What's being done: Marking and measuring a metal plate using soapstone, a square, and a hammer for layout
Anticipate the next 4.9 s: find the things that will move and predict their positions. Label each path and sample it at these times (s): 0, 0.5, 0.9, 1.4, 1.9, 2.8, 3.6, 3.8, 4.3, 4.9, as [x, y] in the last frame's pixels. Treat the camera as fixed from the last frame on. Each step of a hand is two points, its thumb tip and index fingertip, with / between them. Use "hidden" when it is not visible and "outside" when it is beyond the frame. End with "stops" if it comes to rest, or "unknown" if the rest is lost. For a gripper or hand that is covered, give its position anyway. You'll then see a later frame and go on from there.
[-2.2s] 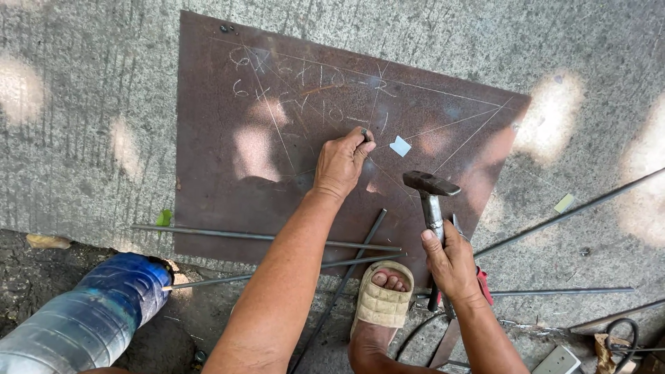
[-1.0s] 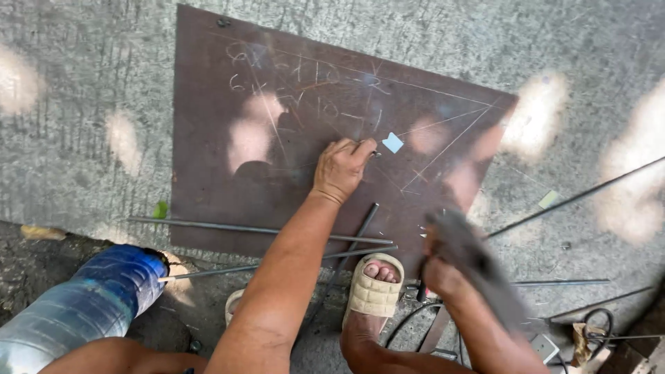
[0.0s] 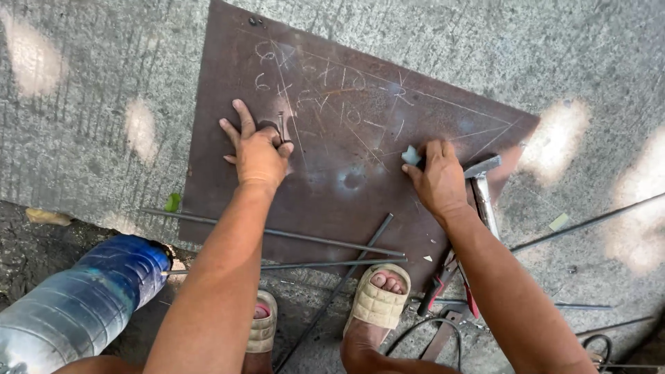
metal-handled hammer: [484, 203] [484, 203] [484, 203] [484, 203] [484, 203] [484, 203] [484, 203] [490, 199] [493, 194] [514, 272]
steel nail punch: [282, 126] [281, 126] [284, 128] [285, 128] [285, 127] [364, 142] [371, 134] [373, 135] [385, 150] [386, 149]
small pale blue notched metal piece: [412, 156] [400, 153] [391, 151] [389, 149] [387, 148] [389, 144] [401, 140] stops
left hand: [288, 147]/[281, 143] [288, 146]/[279, 145] [289, 148]/[280, 146] [289, 148]/[280, 146] [291, 147]/[281, 144] [374, 144]/[371, 140] [376, 141]/[378, 139] [377, 142]/[379, 142] [383, 152]/[385, 151] [380, 147]/[380, 143]
right hand: [404, 170]/[421, 155] [395, 161]/[403, 155] [390, 155]/[392, 153] [390, 155]/[393, 152] [387, 155]/[391, 153] [393, 151]/[395, 147] [407, 159]/[417, 129] [475, 204]/[500, 189] [489, 212]/[496, 209] [456, 242]/[451, 228]

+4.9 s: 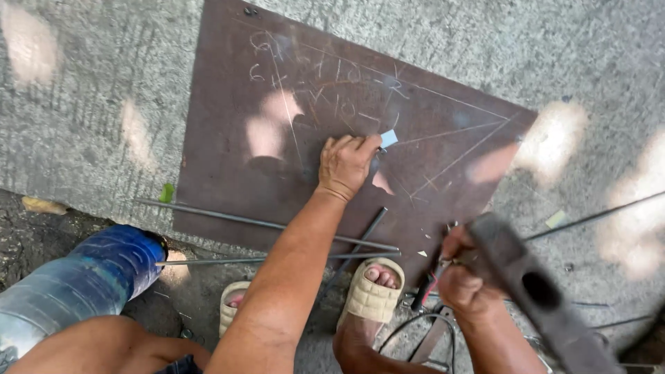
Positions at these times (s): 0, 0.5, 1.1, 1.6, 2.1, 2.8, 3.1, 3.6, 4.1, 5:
metal-handled hammer: [504, 275] [487, 192] [433, 186] stops
steel nail punch: [380, 150] [323, 125] [260, 130] [259, 131] [260, 133] [263, 133] [264, 133] [262, 132] [262, 133] [273, 136]
small pale blue notched metal piece: [388, 138] [388, 138] [370, 138] [356, 137] [355, 140] [357, 140] [355, 142] [356, 138] [356, 140] [348, 152]
left hand: [374, 147]/[374, 143] [337, 135]/[335, 136] [272, 139]/[275, 146] [269, 138]/[272, 145] [270, 141]/[273, 146] [272, 139]/[275, 144] [272, 139]/[276, 145] [272, 139]/[275, 146] [272, 139]/[275, 146] [290, 138]/[289, 138]
right hand: [447, 244]/[443, 230] [476, 209]/[496, 202] [394, 153]/[396, 141] [374, 139]/[372, 138] [375, 141]/[373, 140] [375, 140]/[373, 137] [372, 142]/[372, 138] [373, 141]/[373, 138] [372, 141]/[373, 138] [362, 140]/[366, 142]

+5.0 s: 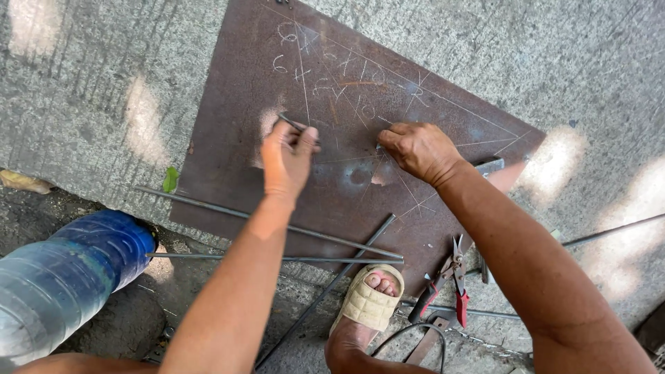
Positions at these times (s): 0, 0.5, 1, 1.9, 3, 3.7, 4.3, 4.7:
metal-handled hammer: [488, 177] [488, 177] [488, 177] [503, 213] [482, 217] stops
steel nail punch: [295, 126] [359, 144] [362, 142] [367, 144] [346, 125] [377, 119] [370, 161] [367, 147]
small pale blue notched metal piece: [379, 149] [386, 138] [398, 131] [398, 131] [398, 131] [392, 120] [397, 172] [388, 153]
left hand: [313, 129]/[311, 130] [369, 152]/[371, 146] [369, 149]/[373, 145] [374, 150]/[376, 146] [347, 123]/[353, 119] [379, 133]/[367, 127] [379, 174]/[377, 172] [370, 154]/[364, 153]
right hand: [384, 139]/[386, 141] [387, 139]/[388, 133] [441, 168]/[449, 147] [477, 225]/[472, 232] [473, 230]/[489, 230] [409, 196]/[416, 195] [379, 181]/[373, 184] [367, 202]/[364, 202]

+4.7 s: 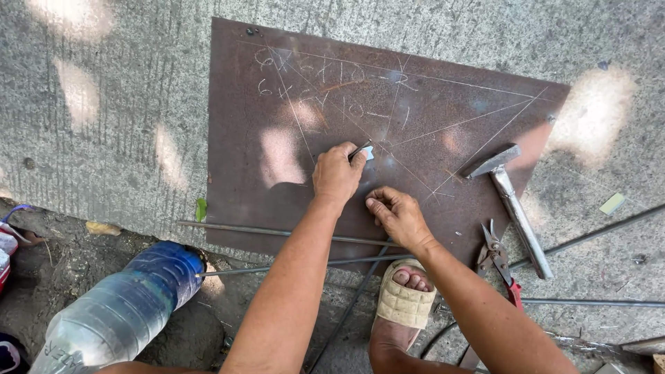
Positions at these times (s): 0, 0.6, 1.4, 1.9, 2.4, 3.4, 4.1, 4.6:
metal-handled hammer: [509, 199] [509, 199] [509, 199] [509, 199] [509, 199] [516, 191] [455, 203] [451, 198]
steel nail punch: [359, 150] [368, 146] [372, 142] [372, 142] [367, 172] [368, 140] [380, 155] [375, 165]
small pale blue notched metal piece: [367, 153] [373, 150] [373, 145] [372, 146] [375, 173] [374, 176] hidden hidden
left hand: [362, 156]/[360, 155] [368, 153]/[362, 154] [369, 152]/[363, 156] [371, 151]/[364, 156] [369, 177]/[364, 180] [376, 146]/[377, 145] [384, 157]/[382, 155] [385, 163]/[384, 161]
right hand: [370, 202]/[369, 202] [370, 202]/[368, 202] [380, 202]/[378, 202] [386, 199]/[384, 198] [413, 200]/[410, 198] [512, 200]/[515, 199] [448, 208]/[451, 207] [435, 210]/[454, 214]

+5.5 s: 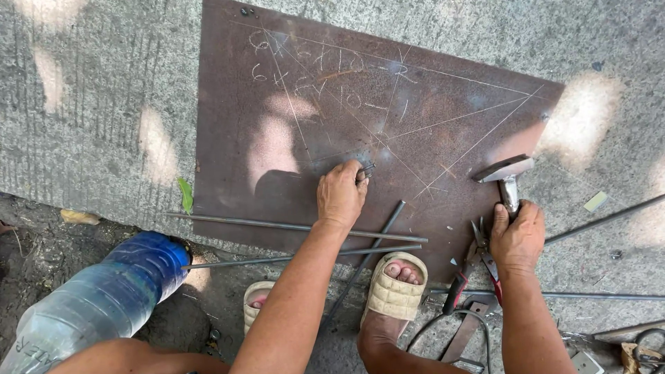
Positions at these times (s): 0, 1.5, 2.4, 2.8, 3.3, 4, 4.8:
steel nail punch: [367, 169] [368, 157] [362, 190] [344, 174] [342, 178] [370, 181] [364, 182]
small pale blue notched metal piece: [361, 177] [382, 158] [370, 193] stops
left hand: [362, 183]/[357, 178] [380, 158]/[379, 167] [374, 201]/[363, 204] [346, 180]/[348, 186] [346, 182]/[346, 187] [372, 195]/[369, 185] [372, 189]/[366, 183]

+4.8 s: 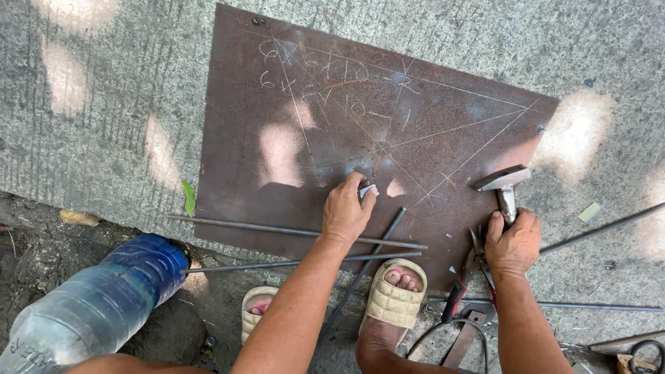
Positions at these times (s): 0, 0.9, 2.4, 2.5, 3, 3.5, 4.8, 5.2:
metal-handled hammer: [507, 206] [509, 208] [461, 204] [458, 208] [447, 207] [433, 206] [451, 211] [446, 212]
steel nail punch: [364, 185] [348, 146] [364, 147] [364, 146] [367, 145] [378, 153] [385, 139] [387, 140]
left hand: [371, 192]/[365, 186] [353, 144]/[354, 144] [372, 150]/[377, 149] [372, 149]/[377, 148] [374, 148]/[379, 148] [381, 155]/[384, 150] [390, 146]/[394, 143] [390, 146]/[395, 143]
right hand: [495, 215]/[518, 211] [497, 215]/[520, 211] [454, 213]/[459, 208] [451, 215]/[456, 212] [442, 217]/[445, 211] [430, 218]/[434, 210] [449, 222]/[444, 238] [443, 223]/[443, 235]

